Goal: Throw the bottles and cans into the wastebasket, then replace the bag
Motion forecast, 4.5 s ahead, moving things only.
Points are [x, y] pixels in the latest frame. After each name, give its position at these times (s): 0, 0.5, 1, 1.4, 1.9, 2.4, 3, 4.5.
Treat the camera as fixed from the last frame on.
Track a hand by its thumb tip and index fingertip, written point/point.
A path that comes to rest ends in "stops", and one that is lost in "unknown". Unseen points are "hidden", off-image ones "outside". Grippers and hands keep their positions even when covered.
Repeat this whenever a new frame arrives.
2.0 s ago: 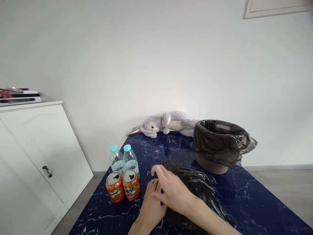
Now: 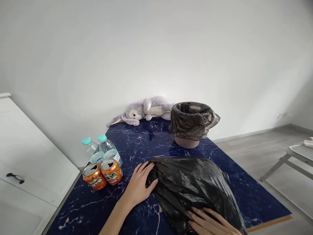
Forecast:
loose black plastic trash bag: [196, 190] [195, 184] [191, 175] [190, 175] [190, 168] [183, 170] [183, 175] [185, 173]
left hand: [156, 180]/[156, 165] [153, 174]/[156, 172] [161, 190]/[161, 175] [156, 175]/[156, 178] [151, 171]/[150, 161] [149, 172]/[145, 174] [141, 169]/[143, 167] [155, 178]/[160, 170]

